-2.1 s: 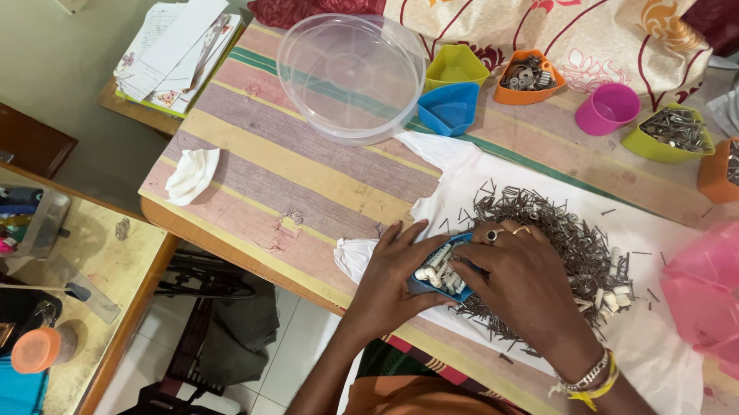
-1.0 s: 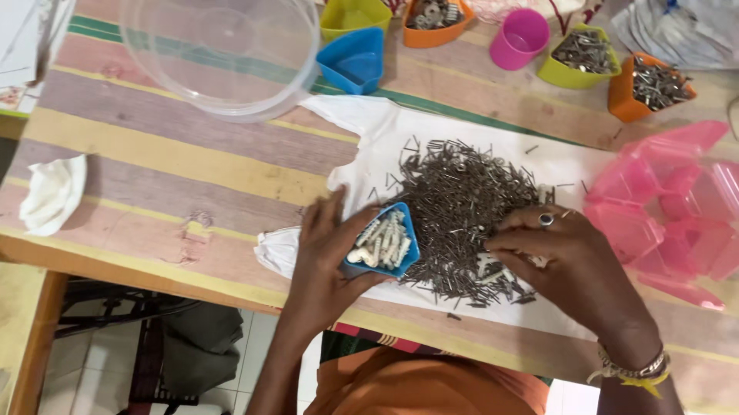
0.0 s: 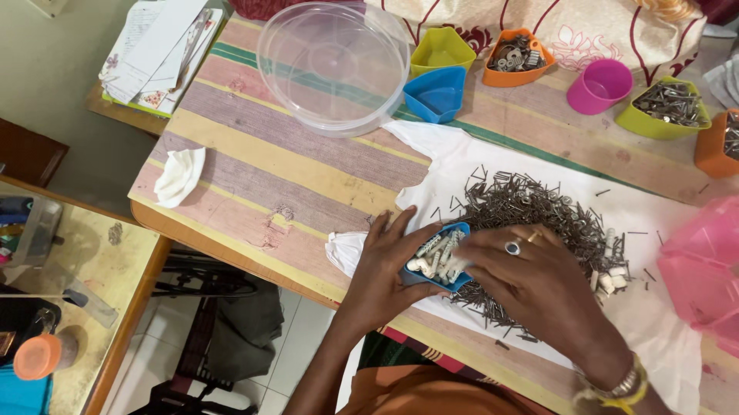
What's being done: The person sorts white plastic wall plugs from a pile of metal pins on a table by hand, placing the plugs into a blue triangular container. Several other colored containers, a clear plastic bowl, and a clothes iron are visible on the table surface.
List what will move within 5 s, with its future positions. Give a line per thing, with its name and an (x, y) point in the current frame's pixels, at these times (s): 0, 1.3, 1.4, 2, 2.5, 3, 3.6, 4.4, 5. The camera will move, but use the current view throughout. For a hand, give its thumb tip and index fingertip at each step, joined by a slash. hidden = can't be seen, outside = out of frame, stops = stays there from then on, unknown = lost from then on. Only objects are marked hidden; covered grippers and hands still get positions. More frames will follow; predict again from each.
long white wall plug: (460, 264) (448, 259) (451, 249) hidden hidden hidden hidden hidden hidden
white wall plug: hidden hidden hidden hidden (595, 294) (584, 294) (494, 284) hidden hidden
left hand: (447, 297)/(442, 225) (451, 298)/(442, 226) (451, 298)/(442, 226) (455, 298)/(448, 227) (457, 297)/(453, 226) stops
right hand: (478, 274)/(467, 252) (465, 277)/(453, 259) (460, 280)/(448, 265) (483, 275)/(473, 258) (609, 306)/(606, 289) (587, 300)/(587, 286) (509, 291)/(498, 271) (600, 284)/(603, 256) (573, 294)/(573, 275)

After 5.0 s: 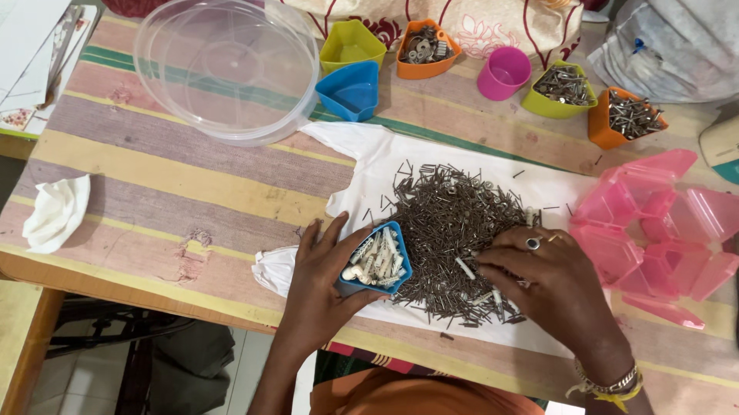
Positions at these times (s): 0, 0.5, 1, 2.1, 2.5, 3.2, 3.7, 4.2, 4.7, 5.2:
white wall plug: (465, 269) (462, 268) (393, 279) hidden hidden hidden hidden hidden hidden hidden
white wall plug: hidden hidden hidden (493, 250) (419, 272) hidden hidden hidden hidden hidden
bunch of chunky white plugs: (507, 267) (507, 267) (507, 267) hidden hidden (547, 249) (539, 263) (542, 276) (416, 248) (371, 253)
right hand: (483, 275)/(481, 257) (478, 277)/(474, 263) (423, 282)/(408, 263) (503, 265)/(496, 237) (440, 276)/(424, 262) (564, 258)/(558, 240) (527, 276)/(530, 242) (534, 280)/(537, 253) (414, 267)/(404, 237) (386, 247)/(377, 222)

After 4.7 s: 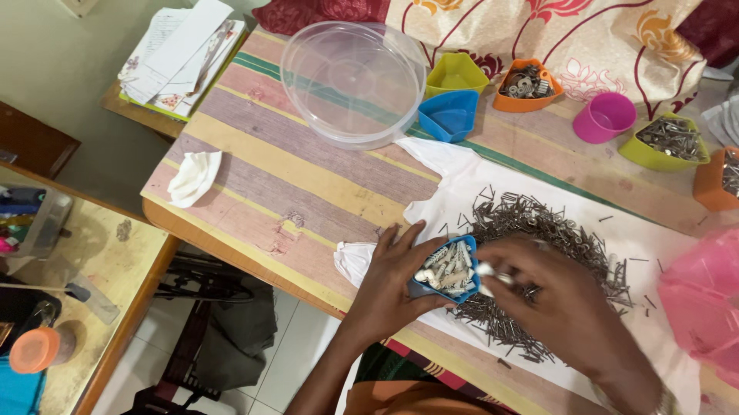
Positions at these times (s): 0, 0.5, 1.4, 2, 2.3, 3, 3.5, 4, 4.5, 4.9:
bunch of chunky white plugs: (491, 273) (445, 268) stops
white wall plug: hidden hidden hidden (595, 284) (539, 281) hidden hidden hidden hidden hidden
left hand: (453, 310)/(447, 241) (457, 311)/(450, 241) (462, 306)/(444, 224) (456, 309)/(441, 229) (457, 310)/(443, 231) (456, 309)/(447, 237) (459, 309)/(452, 237) (465, 312)/(456, 239) (455, 311)/(451, 243) (456, 309)/(451, 242)
right hand: (489, 289)/(482, 259) (466, 264)/(461, 239) (629, 290)/(623, 259) (603, 298)/(597, 277) (569, 300)/(539, 279) (648, 301)/(646, 287) (613, 306)/(619, 298) (581, 310)/(572, 286) (600, 310)/(596, 291) (588, 329)/(599, 319)

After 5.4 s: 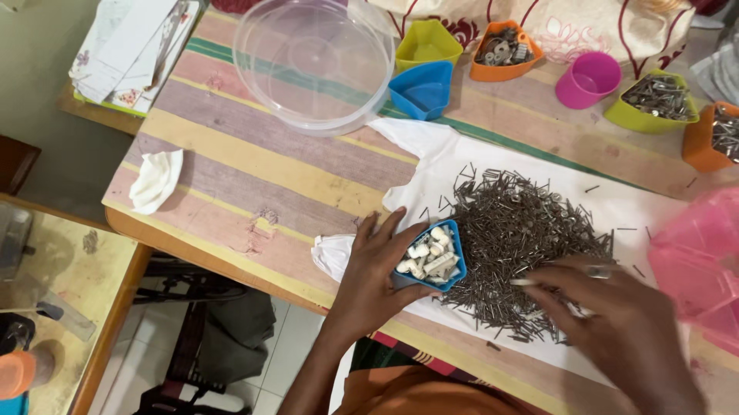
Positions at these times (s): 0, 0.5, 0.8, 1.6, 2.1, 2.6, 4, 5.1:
white wall plug: (562, 304) (564, 306) (565, 306) (439, 261) hidden hidden hidden hidden
white wall plug: hidden hidden hidden hidden hidden (532, 313) hidden (457, 279)
right hand: (534, 295)/(533, 277) (548, 287)/(547, 260) (583, 318)/(583, 303) (468, 277)/(462, 259) (604, 317)/(604, 305) (558, 323)/(576, 305) (522, 267)/(523, 237) (475, 294)/(469, 274)

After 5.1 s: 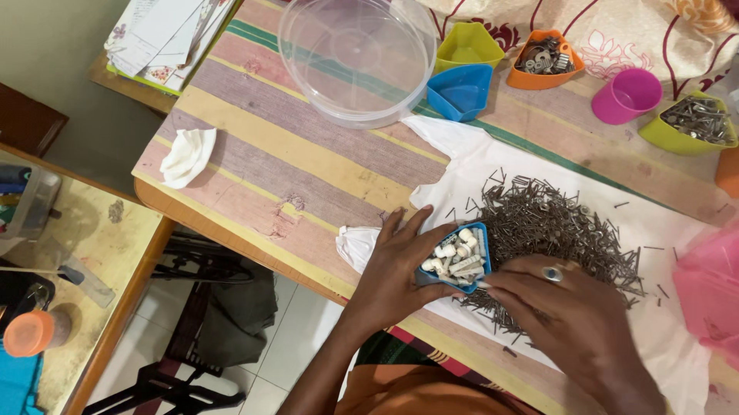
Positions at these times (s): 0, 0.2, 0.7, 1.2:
white wall plug: (483, 284) (458, 266) hidden hidden
right hand: (500, 300)/(495, 279) (475, 277)/(467, 259) (593, 327)/(592, 309) (579, 343)/(585, 316)

